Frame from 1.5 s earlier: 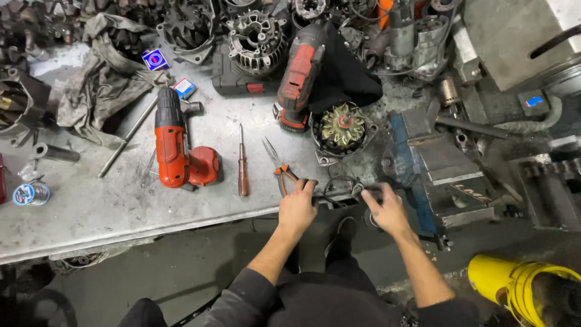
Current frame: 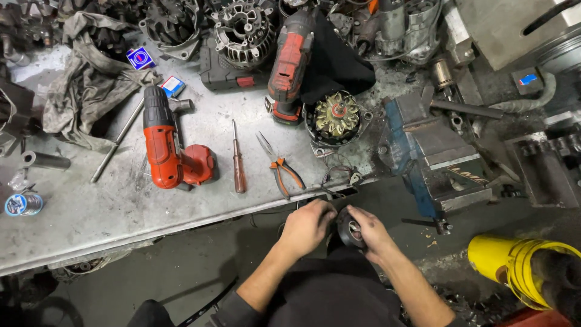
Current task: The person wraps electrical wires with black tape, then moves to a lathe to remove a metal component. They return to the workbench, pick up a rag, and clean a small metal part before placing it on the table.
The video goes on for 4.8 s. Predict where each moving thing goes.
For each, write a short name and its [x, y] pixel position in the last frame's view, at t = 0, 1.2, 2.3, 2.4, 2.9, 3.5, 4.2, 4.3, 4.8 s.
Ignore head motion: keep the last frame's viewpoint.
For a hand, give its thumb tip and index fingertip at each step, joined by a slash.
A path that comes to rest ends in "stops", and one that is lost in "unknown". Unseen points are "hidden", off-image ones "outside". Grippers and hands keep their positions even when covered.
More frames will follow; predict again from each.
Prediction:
roll of black electrical tape: [352, 228] [344, 225] [341, 226] [341, 226] [330, 204] [302, 170] stops
wire harness with connectors: [340, 179] [347, 202] [343, 207] [344, 207] [326, 200] [307, 201] [317, 218] [316, 218] [315, 224]
left hand: [333, 216]/[331, 212] [336, 217]/[333, 216] [322, 226]/[315, 204] [322, 224]/[315, 203] [314, 216]/[303, 200] [294, 226]/[285, 212] [305, 229]/[309, 226] [305, 228]/[309, 224] [313, 234]/[313, 225]
right hand: [350, 209]/[347, 213] [329, 240]/[329, 228] [335, 209]/[335, 210] [339, 210]/[338, 208] [328, 197]/[334, 185] [319, 199]/[317, 183] [325, 209]/[329, 191] [322, 207]/[337, 171] [322, 230]/[319, 221]

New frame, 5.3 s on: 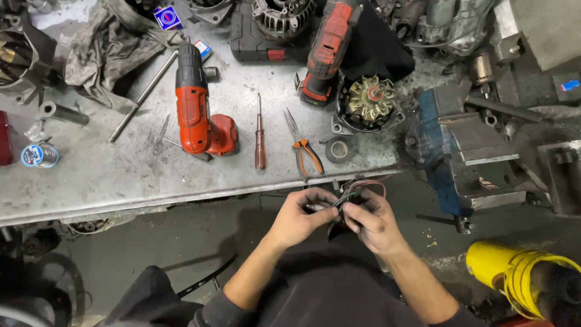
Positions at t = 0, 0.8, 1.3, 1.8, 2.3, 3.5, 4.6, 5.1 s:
roll of black electrical tape: [339, 150] [339, 150] [339, 150] [339, 150] [338, 149] [337, 223] stops
wire harness with connectors: [345, 198] [344, 198] [336, 200] [319, 202] [317, 194] [347, 213] stops
left hand: [339, 215]/[335, 204] [337, 210]/[337, 202] [325, 210]/[327, 204] [311, 211]/[312, 204] [311, 210]/[309, 205] [330, 202]/[326, 205] [324, 204]/[321, 201] [319, 199]/[318, 199]
right hand: [347, 206]/[354, 205] [349, 207]/[356, 201] [379, 196]/[376, 188] [335, 134]/[325, 129] [330, 168]/[342, 141] [341, 239]/[323, 195] [346, 237]/[337, 195] [344, 237]/[333, 188]

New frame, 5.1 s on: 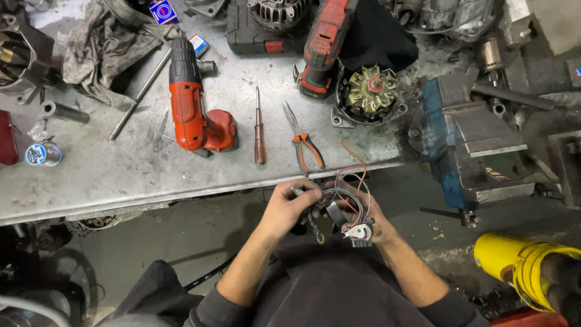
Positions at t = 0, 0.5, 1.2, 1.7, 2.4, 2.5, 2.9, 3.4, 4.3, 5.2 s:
roll of black electrical tape: [336, 214] [334, 210] [331, 209] [327, 209] [327, 205] [328, 204] [330, 202] [329, 197] [358, 145] [313, 184]
wire harness with connectors: [346, 206] [344, 204] [338, 203] [322, 206] [315, 204] [314, 204] [308, 206] [313, 200] [315, 182] [310, 170]
left hand: [318, 194]/[318, 194] [314, 195]/[319, 190] [320, 203]/[317, 196] [310, 209]/[305, 185] [303, 204]/[308, 192] [302, 204]/[308, 190] [305, 200]/[304, 184] [303, 196]/[300, 186] [306, 188]/[301, 172] [295, 172]/[293, 168]
right hand: [345, 232]/[334, 183] [350, 227]/[336, 182] [338, 225]/[327, 187] [327, 222]/[323, 193] [325, 218]/[324, 196] [326, 218]/[324, 193] [329, 224]/[331, 203] [336, 203]/[331, 199] [343, 142]/[350, 134] [322, 197]/[325, 193]

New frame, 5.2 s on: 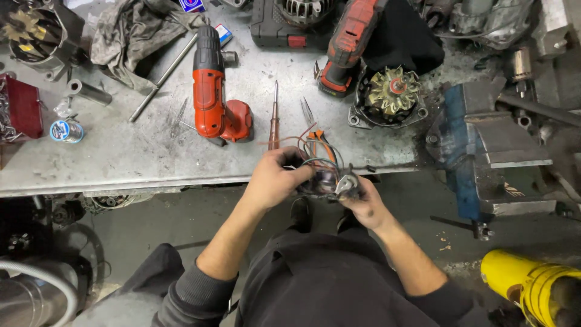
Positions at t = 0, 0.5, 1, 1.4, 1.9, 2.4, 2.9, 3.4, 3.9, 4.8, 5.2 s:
roll of black electrical tape: [327, 184] [333, 196] [337, 189] [335, 190] [336, 197] [328, 193] [328, 191] [329, 190] [336, 199] [323, 206] [320, 182]
wire harness with connectors: [325, 170] [329, 168] [324, 175] [320, 176] [318, 184] [322, 191] [330, 194] [326, 206] [316, 201] [310, 191] [320, 201]
left hand: [310, 170]/[309, 166] [315, 179]/[311, 172] [317, 171]/[313, 174] [316, 186]/[317, 174] [321, 196]/[315, 186] [331, 210]/[312, 195] [329, 195]/[318, 184] [327, 188]/[317, 182] [329, 216]/[318, 183] [322, 218]/[315, 208] [331, 216]/[328, 211]
right hand: [335, 198]/[338, 194] [354, 177]/[339, 187] [340, 194]/[342, 192] [333, 204]/[336, 193] [333, 203]/[335, 195] [331, 204]/[333, 197] [339, 195]/[342, 195] [344, 201]/[347, 176] [342, 206]/[342, 191] [321, 224]/[327, 203] [305, 199]/[322, 186]

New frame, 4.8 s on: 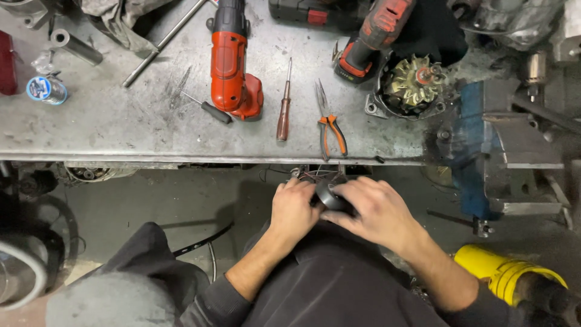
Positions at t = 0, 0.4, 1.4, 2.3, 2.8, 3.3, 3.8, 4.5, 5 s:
roll of black electrical tape: [332, 195] [328, 169] [336, 197] [342, 171] [356, 137] [362, 158] [368, 163] [359, 157] [373, 148]
wire harness with connectors: [313, 177] [325, 189] [345, 212] [346, 188] [347, 154] [344, 152] [329, 144] [337, 160] [330, 154]
left hand: [323, 206]/[317, 195] [335, 205]/[332, 200] [337, 200]/[332, 180] [338, 170]/[329, 161] [371, 159]/[356, 148] [348, 149]/[345, 148] [346, 154]/[352, 148] [352, 171]/[341, 143] [343, 153]/[344, 144]
right hand: [329, 213]/[336, 192] [312, 186]/[329, 174] [336, 177]/[339, 173] [360, 184]/[359, 177] [365, 157]/[363, 152] [364, 156]/[366, 156] [373, 165]/[376, 173] [364, 162]/[364, 159] [388, 136]/[383, 158]

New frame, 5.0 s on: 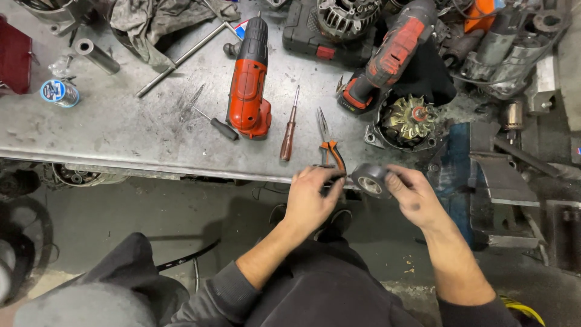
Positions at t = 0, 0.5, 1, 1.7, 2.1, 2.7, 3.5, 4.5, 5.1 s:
roll of black electrical tape: [371, 181] [364, 169] [356, 161] [358, 160] [354, 175] [327, 191] [322, 187] [317, 178] [319, 169]
wire harness with connectors: [330, 183] [331, 166] [333, 181] [331, 164] [333, 169] [331, 186] [332, 182] [323, 197] [313, 195]
left hand: [343, 183]/[344, 174] [336, 173]/[331, 174] [346, 188]/[328, 152] [339, 176]/[336, 165] [338, 188]/[336, 174] [337, 205]/[330, 183] [340, 210]/[316, 167] [331, 201]/[319, 186] [322, 200]/[313, 186]
right hand: [385, 171]/[379, 191] [370, 157]/[369, 160] [363, 137]/[361, 154] [378, 141]/[380, 140] [352, 183]/[364, 167] [347, 183]/[342, 183] [340, 181]/[342, 182] [328, 211]/[325, 200] [316, 184]/[332, 177]

